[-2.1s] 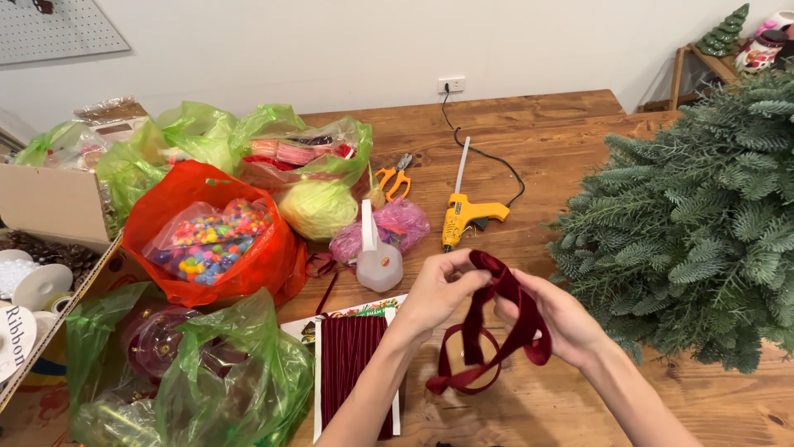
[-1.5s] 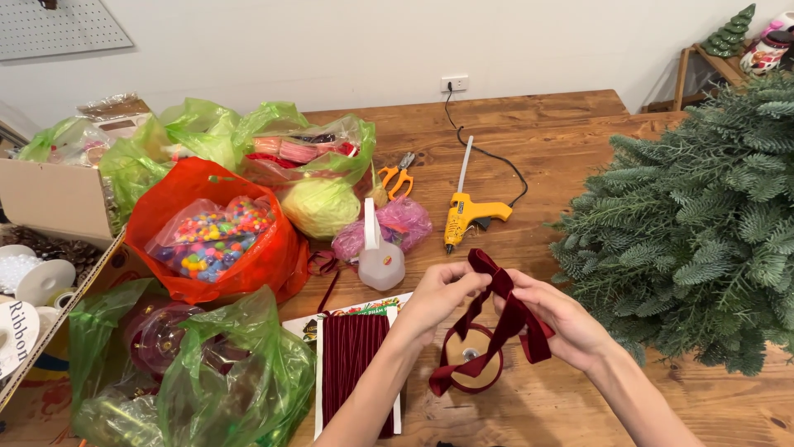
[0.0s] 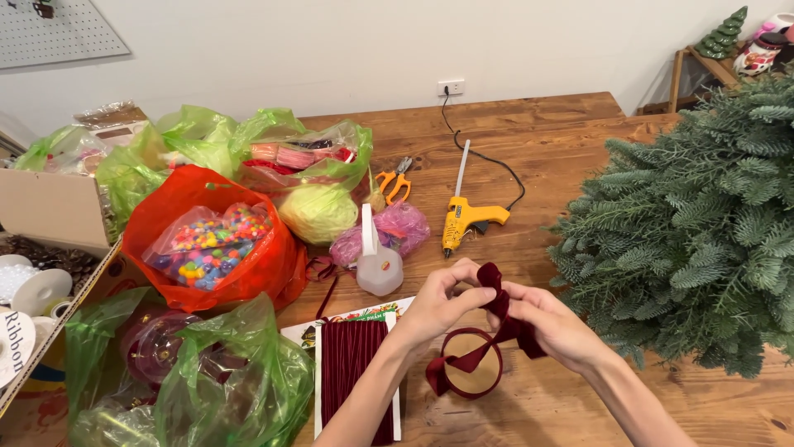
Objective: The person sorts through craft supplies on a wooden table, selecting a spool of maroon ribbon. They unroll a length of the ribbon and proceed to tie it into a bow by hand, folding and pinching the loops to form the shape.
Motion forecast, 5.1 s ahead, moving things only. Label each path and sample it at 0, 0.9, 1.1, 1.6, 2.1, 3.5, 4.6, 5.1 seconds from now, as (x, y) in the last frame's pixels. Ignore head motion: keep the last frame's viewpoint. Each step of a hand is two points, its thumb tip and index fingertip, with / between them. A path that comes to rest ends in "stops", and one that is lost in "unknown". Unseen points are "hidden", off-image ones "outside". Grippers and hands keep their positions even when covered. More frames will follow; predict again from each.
maroon velvet ribbon: (499, 304) (500, 291) (500, 287) (507, 283) (506, 301) (496, 268) (492, 267) (486, 288)
left hand: (495, 292)/(492, 294) (473, 287)/(465, 279) (464, 282)/(456, 276) (448, 268)/(436, 262) (463, 286)/(464, 251) (448, 259)/(453, 264) (470, 269)/(461, 262) (466, 270)/(451, 261)
right hand: (498, 304)/(482, 308) (505, 299)/(490, 298) (505, 296)/(485, 285) (503, 290)/(492, 281) (501, 311)/(482, 303) (535, 261)/(530, 280) (503, 277)/(505, 293) (504, 309)/(508, 318)

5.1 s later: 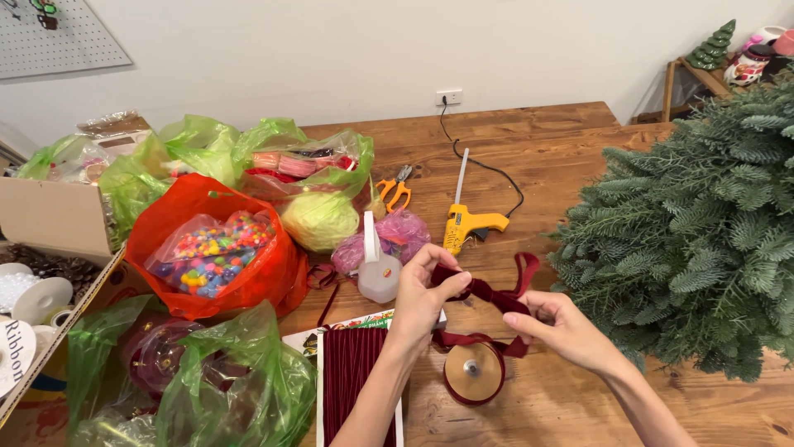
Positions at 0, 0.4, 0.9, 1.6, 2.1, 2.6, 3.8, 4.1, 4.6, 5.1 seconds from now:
maroon velvet ribbon: (489, 293) (493, 292) (495, 276) (491, 277) (483, 284) (491, 282) (495, 276) (494, 272) (488, 268) (480, 259)
left hand: (470, 275)/(454, 267) (494, 288)/(481, 264) (483, 275)/(483, 281) (491, 279)/(485, 281) (477, 266)/(478, 280) (460, 251)/(470, 261) (477, 288)/(464, 258) (485, 275)/(481, 263) (477, 278)/(471, 264) (472, 258)/(473, 286)
right hand: (507, 314)/(511, 323) (496, 303)/(487, 274) (489, 294)/(499, 267) (498, 281)/(484, 295) (499, 291)/(485, 299) (496, 287)/(489, 303) (503, 279)/(499, 284) (511, 248)/(484, 247) (509, 265)/(506, 282) (503, 265)/(506, 290)

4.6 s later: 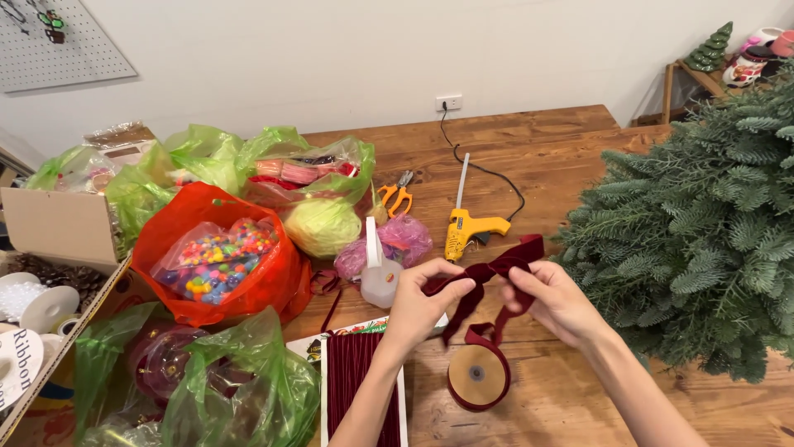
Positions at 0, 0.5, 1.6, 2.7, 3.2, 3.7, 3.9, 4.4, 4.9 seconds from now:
maroon velvet ribbon: (489, 271) (480, 262) (502, 271) (505, 274) (510, 266) (502, 278) (504, 280) (495, 280) (491, 275)
left hand: (477, 281)/(471, 268) (473, 261)/(473, 289) (492, 309)/(485, 312) (492, 290)/(480, 260) (482, 297)/(471, 268) (463, 289)/(467, 256) (469, 293)/(478, 264) (463, 283)/(470, 268) (456, 290)/(463, 289)
right hand: (509, 268)/(506, 284) (503, 268)/(507, 293) (493, 275)/(495, 271) (505, 277)/(497, 268) (512, 269)/(506, 261) (546, 259)/(512, 241) (533, 258)/(516, 253) (531, 284)/(504, 269) (514, 266)/(506, 270)

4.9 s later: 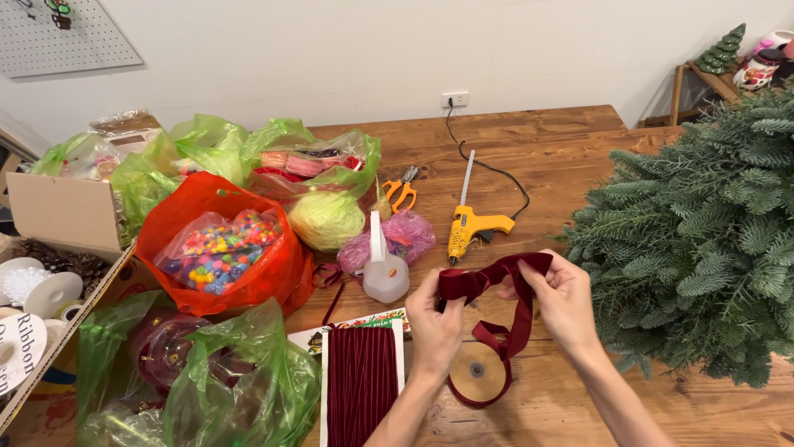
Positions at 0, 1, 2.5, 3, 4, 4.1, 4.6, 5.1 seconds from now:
maroon velvet ribbon: (496, 273) (493, 273) (482, 334) (502, 305) (501, 301) (501, 301) (508, 302) (509, 298)
left hand: (461, 287)/(468, 286) (415, 269)/(435, 295) (446, 272)/(446, 285) (506, 305)/(494, 308) (500, 298)/(502, 298) (498, 296)/(502, 296) (507, 297)/(510, 296) (487, 276)/(493, 282)
right hand: (520, 264)/(511, 268) (542, 252)/(529, 261) (498, 313)/(473, 313) (489, 313)/(487, 289) (497, 313)/(503, 266) (494, 312)/(500, 266) (515, 299)/(512, 323) (513, 303)/(507, 307)

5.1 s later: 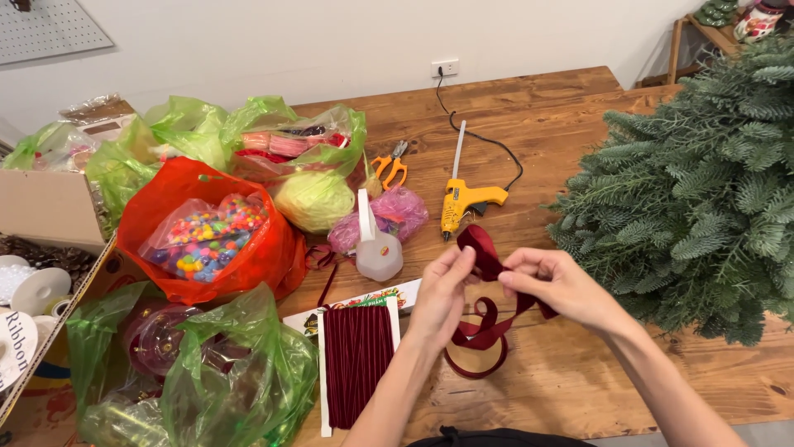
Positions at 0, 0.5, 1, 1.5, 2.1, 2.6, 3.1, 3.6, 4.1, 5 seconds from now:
maroon velvet ribbon: (499, 271) (519, 249) (515, 242) (515, 252) (507, 249) (505, 239) (495, 245) (496, 253) (501, 260) (488, 263)
left hand: (475, 250)/(482, 255) (493, 272)/(488, 281) (523, 289)/(517, 285) (490, 298)/(485, 301) (504, 264)/(505, 267) (492, 262)/(488, 259) (486, 246)/(484, 245) (489, 259)/(487, 259) (499, 263)/(489, 258) (461, 239)/(454, 207)
right hand: (503, 276)/(497, 279) (523, 245)/(519, 249) (518, 233)/(510, 242) (521, 257)/(523, 266) (511, 253)/(505, 264) (513, 238)/(500, 252) (501, 254)/(480, 241) (503, 261)/(482, 252) (503, 260)/(485, 264) (530, 250)/(510, 229)

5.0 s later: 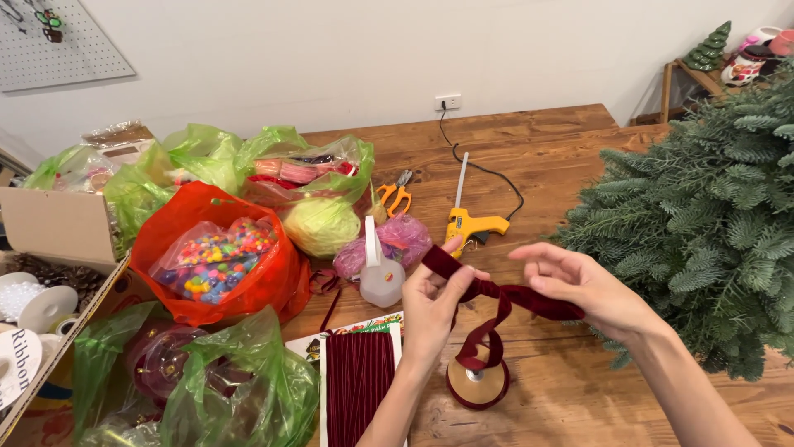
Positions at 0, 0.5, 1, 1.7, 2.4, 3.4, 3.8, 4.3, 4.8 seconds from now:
maroon velvet ribbon: (494, 291) (476, 273) (474, 283) (479, 279) (481, 283) (497, 298) (481, 268) (492, 275) (490, 276)
left hand: (469, 267)/(461, 236) (459, 264)/(411, 221) (463, 270)/(423, 229) (468, 272)/(424, 228) (469, 276)/(430, 234) (491, 292)/(457, 249) (464, 274)/(426, 246) (478, 276)/(483, 262) (471, 272)/(486, 265)
right hand: (534, 279)/(514, 258) (535, 296)/(513, 265) (524, 295)/(529, 324) (508, 303)/(526, 303) (503, 315)/(486, 280) (517, 296)/(522, 296) (558, 281)/(509, 273) (505, 280)/(501, 272) (533, 265)/(513, 241)

